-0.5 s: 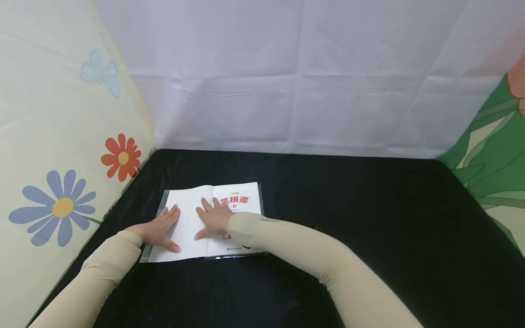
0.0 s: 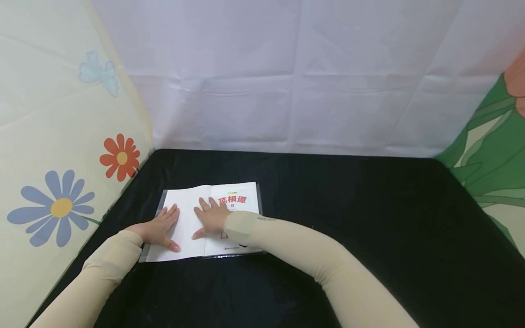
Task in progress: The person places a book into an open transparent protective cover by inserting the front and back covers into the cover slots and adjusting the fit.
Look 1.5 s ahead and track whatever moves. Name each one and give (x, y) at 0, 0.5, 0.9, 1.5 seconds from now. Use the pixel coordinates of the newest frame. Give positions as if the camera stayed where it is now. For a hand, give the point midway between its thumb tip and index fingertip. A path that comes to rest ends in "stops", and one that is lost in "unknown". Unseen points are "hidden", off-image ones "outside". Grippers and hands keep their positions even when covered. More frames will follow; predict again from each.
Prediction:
right hand: (204, 223) (204, 221) (231, 200) (263, 191)

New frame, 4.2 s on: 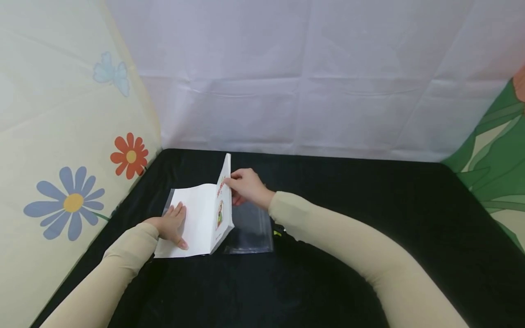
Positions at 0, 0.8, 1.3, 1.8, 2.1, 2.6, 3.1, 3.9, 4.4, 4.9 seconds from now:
left hand: (196, 228) (203, 217) (216, 198) (221, 195) (223, 195) (223, 195) (216, 195) (203, 195) (200, 195) (196, 196)
right hand: (234, 182) (221, 181) (219, 181) (216, 181) (215, 182) (219, 184) (231, 188) (254, 198) (260, 203) (261, 205)

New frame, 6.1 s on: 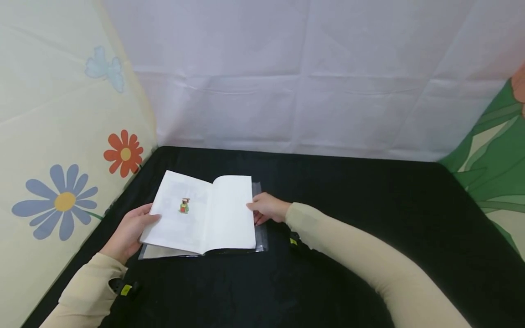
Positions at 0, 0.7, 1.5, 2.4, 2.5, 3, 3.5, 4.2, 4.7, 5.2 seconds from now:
white paperback book: (205, 215) (201, 215) (202, 217) (203, 217) (203, 217) (202, 217) (201, 217) (196, 217) (193, 217) (191, 216)
transparent plastic book cover: (260, 231) (260, 231) (260, 231) (260, 231) (260, 231) (260, 231) (260, 231) (247, 222) (243, 220) hidden
left hand: (169, 209) (160, 213) (157, 217) (207, 211) (215, 212) (237, 213) (244, 215) (234, 216) (228, 222) (223, 221)

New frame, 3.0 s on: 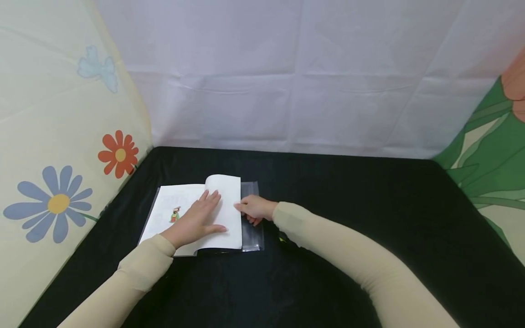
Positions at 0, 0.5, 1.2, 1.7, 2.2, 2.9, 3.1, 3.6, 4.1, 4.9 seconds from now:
white paperback book: (199, 217) (198, 217) (193, 217) stops
transparent plastic book cover: (252, 229) (252, 229) (243, 221) (239, 219) hidden hidden hidden hidden hidden hidden
left hand: (233, 213) (241, 215) (230, 215) (225, 221) (220, 221) unknown

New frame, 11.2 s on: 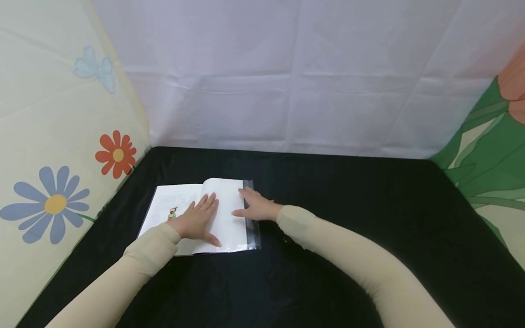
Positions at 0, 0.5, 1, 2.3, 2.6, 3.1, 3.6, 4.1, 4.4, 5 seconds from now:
white paperback book: (197, 218) (197, 216) (196, 215) (184, 214) (181, 215) (179, 215) (173, 215) stops
transparent plastic book cover: (235, 216) (232, 214) (228, 210) (207, 201) (202, 201) (192, 204) (182, 206) (173, 210) (172, 213) (171, 218)
right hand: (247, 200) (262, 185) (257, 185) (230, 177) (229, 180) (237, 184) (242, 186) (243, 190) (244, 191) (246, 194)

